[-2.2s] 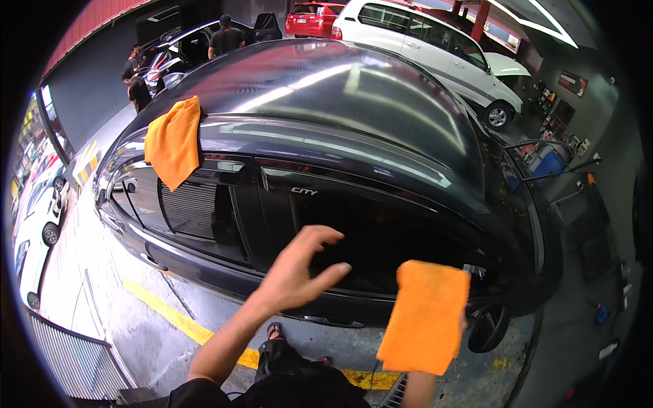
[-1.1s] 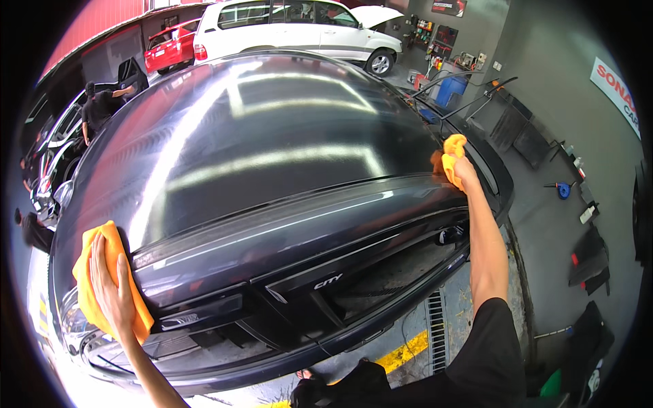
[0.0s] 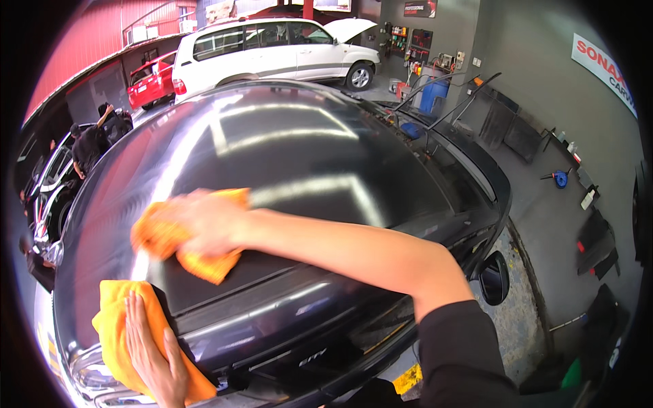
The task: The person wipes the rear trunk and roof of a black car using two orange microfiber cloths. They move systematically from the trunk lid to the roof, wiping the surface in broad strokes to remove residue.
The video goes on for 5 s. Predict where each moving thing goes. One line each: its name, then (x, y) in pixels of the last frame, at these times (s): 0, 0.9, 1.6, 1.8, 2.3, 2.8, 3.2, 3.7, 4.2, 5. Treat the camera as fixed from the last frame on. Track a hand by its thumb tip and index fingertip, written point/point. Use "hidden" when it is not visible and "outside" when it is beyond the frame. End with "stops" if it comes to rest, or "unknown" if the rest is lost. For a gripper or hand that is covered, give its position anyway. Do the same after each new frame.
orange microfiber cloth: (141, 339) (150, 299) (145, 318) (140, 300) (143, 314) (139, 316) (148, 314) (148, 316) (154, 336) (153, 363)
orange microfiber cloth: (194, 234) (399, 109) (276, 105) (404, 114) (137, 183) (391, 114) (215, 120) (395, 107) (196, 177) (245, 235)
left hand: (170, 328)/(145, 296) (171, 326)/(135, 297) (162, 341)/(129, 315) (171, 332)/(139, 301) (170, 339)/(136, 314) (168, 337)/(137, 312) (176, 334)/(144, 306) (170, 336)/(140, 306) (173, 334)/(141, 300) (172, 322)/(142, 293)
right hand: (202, 229)/(188, 198) (375, 108)/(377, 97) (269, 119)/(265, 108) (388, 107)/(389, 102) (133, 190)/(125, 173) (402, 98)/(403, 97) (205, 129)/(196, 125) (391, 113)/(391, 105) (177, 194)/(179, 169) (306, 235)/(308, 197)

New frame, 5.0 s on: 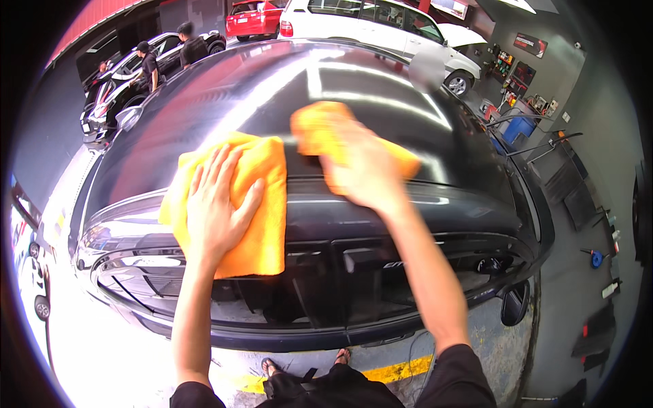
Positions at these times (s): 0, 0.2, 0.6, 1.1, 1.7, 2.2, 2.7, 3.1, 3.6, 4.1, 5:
orange microfiber cloth: (229, 202) (158, 222) (107, 235) (94, 248) (98, 239) (94, 244) (88, 247) (86, 249) (83, 249) (81, 246) (78, 247)
orange microfiber cloth: (349, 147) (298, 153) (331, 154) (277, 145) (127, 176) (369, 144) (103, 199) (107, 194) (96, 202) (91, 216) (99, 208)
left hand: (251, 188)/(232, 153) (174, 208)/(159, 178) (107, 218)/(99, 204) (91, 233)/(87, 224) (96, 227)/(91, 217) (93, 235)/(89, 224) (86, 236)/(82, 228) (87, 239)/(83, 230) (85, 242)/(81, 233) (86, 242)/(78, 234) (85, 242)/(70, 233)
right hand: (401, 163)/(410, 138) (320, 160)/(325, 129) (311, 153)/(325, 143) (274, 151)/(277, 125) (118, 193)/(118, 160) (354, 149)/(386, 136) (103, 211)/(95, 190) (111, 210)/(104, 186) (100, 213)/(91, 197) (96, 221)/(86, 214) (99, 190)/(96, 180)

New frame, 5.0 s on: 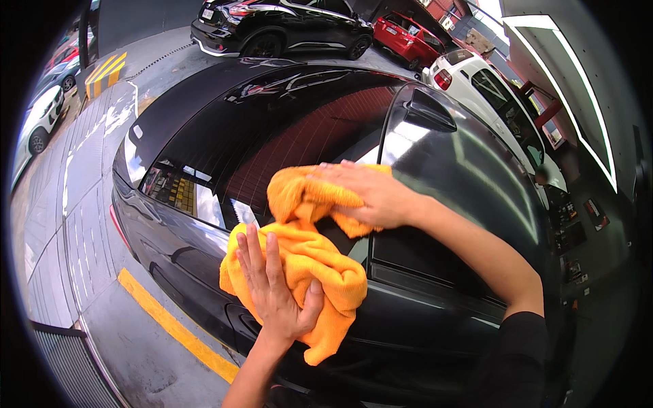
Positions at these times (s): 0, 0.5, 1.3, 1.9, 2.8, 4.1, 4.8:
orange microfiber cloth: (296, 284) (303, 280) (293, 275) (322, 283) (371, 285) (372, 271) (369, 279)
orange microfiber cloth: (324, 197) (460, 171) (502, 224) (502, 212) (498, 194) (496, 176) (543, 224)
left hand: (318, 279)/(277, 232) (307, 270)/(286, 225) (291, 262)/(274, 221) (336, 275)/(323, 233) (396, 305)/(389, 267) (400, 305)/(394, 264) (386, 299)/(375, 260)
right hand: (357, 180)/(346, 149) (457, 192)/(457, 172) (497, 241)/(505, 225) (514, 221)/(499, 208) (490, 183)/(496, 168) (488, 179)/(486, 152) (531, 212)/(535, 204)

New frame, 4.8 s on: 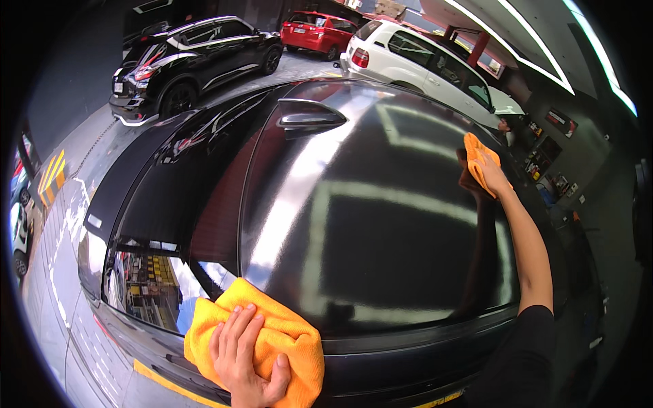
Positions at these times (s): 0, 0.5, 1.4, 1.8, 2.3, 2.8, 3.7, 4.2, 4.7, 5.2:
orange microfiber cloth: (257, 343) (279, 351) (285, 354) (310, 355) (253, 351) (446, 163) (484, 191) (286, 178) (358, 197) (523, 287)
orange microfiber cloth: (482, 163) (359, 126) (383, 145) (544, 213) (373, 209) (550, 263) (552, 264) (547, 259) (552, 259) (543, 252)
left hand: (283, 355)/(258, 320) (301, 370)/(253, 324) (295, 362)/(251, 323) (322, 360)/(275, 327) (261, 320)/(231, 294) (469, 166)/(462, 159) (498, 200)/(482, 182) (353, 158)/(332, 139) (402, 201)/(387, 175) (537, 292)/(534, 267)
right hand: (462, 157)/(465, 145) (354, 132)/(354, 115) (386, 156)/(378, 128) (526, 194)/(530, 194) (382, 231)/(363, 193) (546, 266)/(550, 252) (551, 266)/(554, 253) (546, 261)/(549, 249) (550, 263)/(553, 253) (543, 256)/(546, 246)

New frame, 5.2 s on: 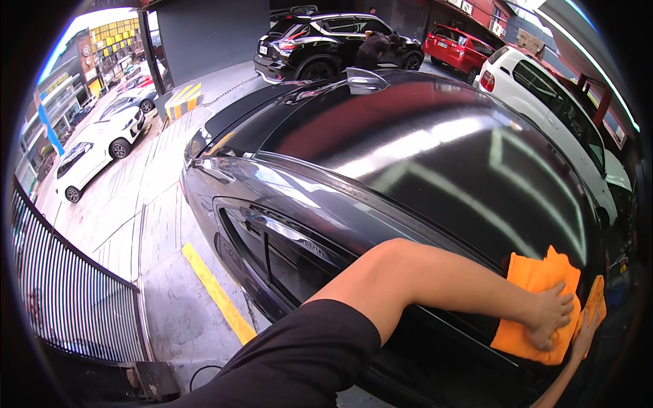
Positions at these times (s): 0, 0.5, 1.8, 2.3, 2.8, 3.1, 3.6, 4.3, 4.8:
orange microfiber cloth: (539, 306) (246, 146) (403, 206) (418, 225) (431, 224) (438, 226) (410, 225) (600, 237) (545, 172)
orange microfiber cloth: (592, 309) (552, 266) (501, 225) (523, 190) hidden (592, 221) (535, 146) (592, 366) (596, 362)
left hand: (552, 321)/(564, 289) (262, 131)/(258, 121) (426, 192)/(414, 161) (434, 223)/(432, 184) (436, 231)/(429, 185) (449, 243)/(443, 191) (420, 231)/(403, 175) (608, 268)/(603, 256) (560, 186)/(547, 166)
right hand: (589, 312)/(597, 305) (542, 267)/(558, 247) (492, 246)/(500, 206) (507, 202)/(511, 192) (612, 293)/(616, 287) (574, 216)/(578, 207) (519, 155)/(520, 145) (589, 369)/(595, 361) (589, 367)/(592, 361)

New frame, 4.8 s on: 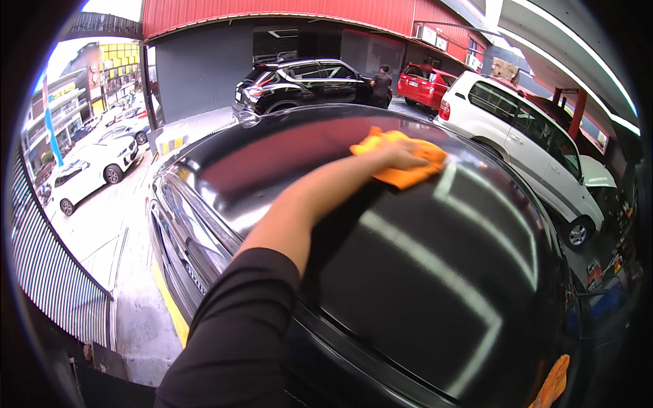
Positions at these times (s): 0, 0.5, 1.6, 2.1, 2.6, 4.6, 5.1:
orange microfiber cloth: (401, 158) (444, 180) (353, 247) outside (425, 405) outside outside
orange microfiber cloth: (552, 384) (548, 378) (539, 389) outside outside outside outside
left hand: (421, 167)/(410, 154) (475, 203)/(463, 182) (372, 258)/(382, 219) outside outside/(458, 379) outside outside/(538, 403)
right hand: (537, 393)/(545, 383) (542, 385)/(549, 378) (532, 380)/(550, 373) outside outside outside outside

